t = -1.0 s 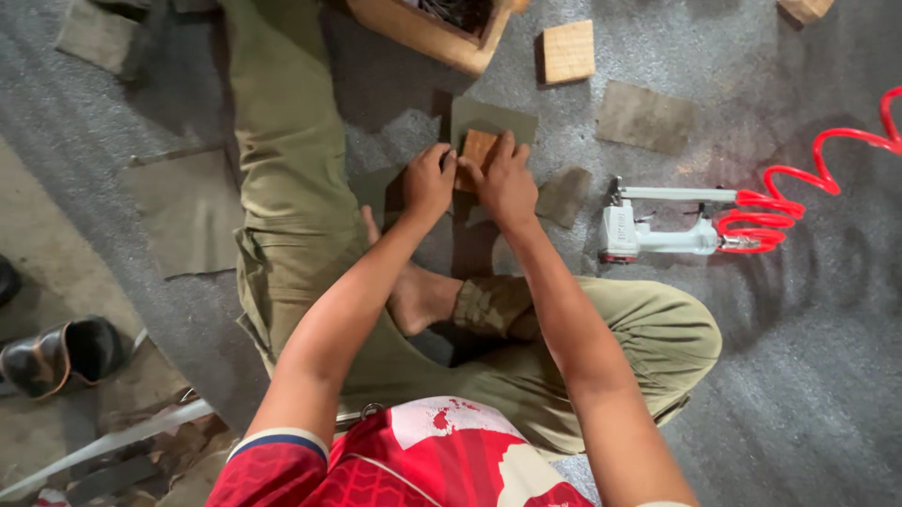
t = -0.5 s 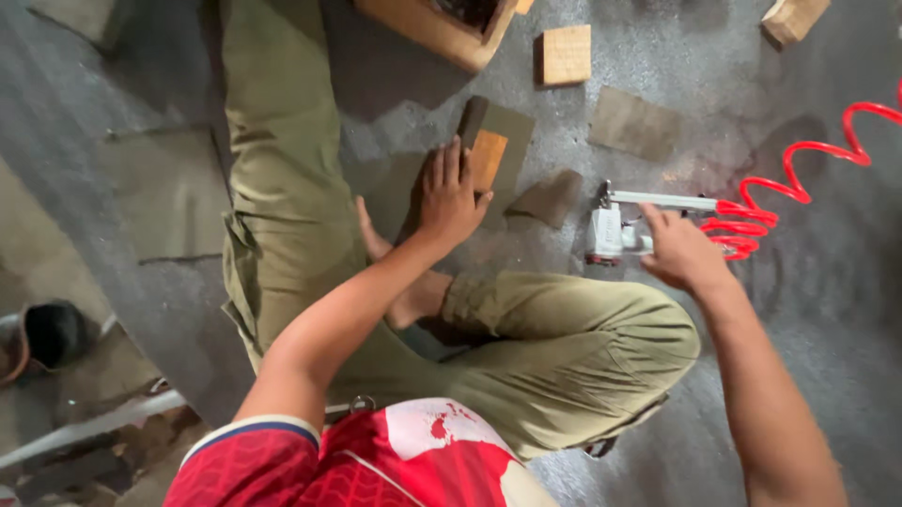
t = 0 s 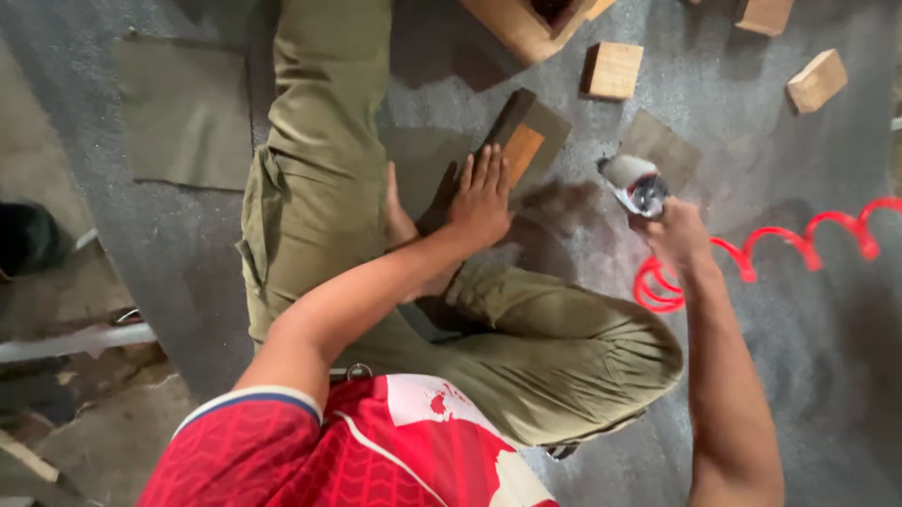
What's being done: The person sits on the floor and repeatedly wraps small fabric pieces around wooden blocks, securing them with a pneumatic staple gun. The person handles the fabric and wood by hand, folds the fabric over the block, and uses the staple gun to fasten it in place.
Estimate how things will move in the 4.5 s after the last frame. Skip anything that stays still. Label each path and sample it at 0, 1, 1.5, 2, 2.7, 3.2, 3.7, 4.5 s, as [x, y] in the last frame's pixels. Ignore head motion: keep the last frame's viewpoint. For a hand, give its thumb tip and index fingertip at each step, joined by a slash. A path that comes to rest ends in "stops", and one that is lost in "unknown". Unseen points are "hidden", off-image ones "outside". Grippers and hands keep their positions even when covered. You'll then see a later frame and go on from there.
white pneumatic staple gun with red coiled hose: [636, 187] [553, 143] [550, 160] [591, 156] [615, 180] [615, 180] [615, 180] [626, 177]
orange-brown wooden block: [520, 152] [516, 164] [521, 141] [508, 141] [475, 170] [474, 172] [489, 161] [518, 131]
dark olive fabric piece: [536, 123] [516, 119] [521, 112] [517, 107] [481, 155] [466, 135] [477, 140] [532, 118]
left hand: [513, 211]/[503, 156] [507, 233]/[502, 191] [508, 239]/[500, 199] [495, 212]/[493, 202] [456, 184]/[478, 149] [453, 186]/[477, 148] [464, 172]/[477, 148] [510, 140]/[512, 118]
right hand: [631, 218]/[641, 211] [569, 175]/[581, 172] [565, 191]/[573, 187] [597, 186]/[609, 152] [504, 149]/[509, 139] [492, 150]/[496, 144] [496, 165]/[499, 154] [605, 191]/[619, 149]

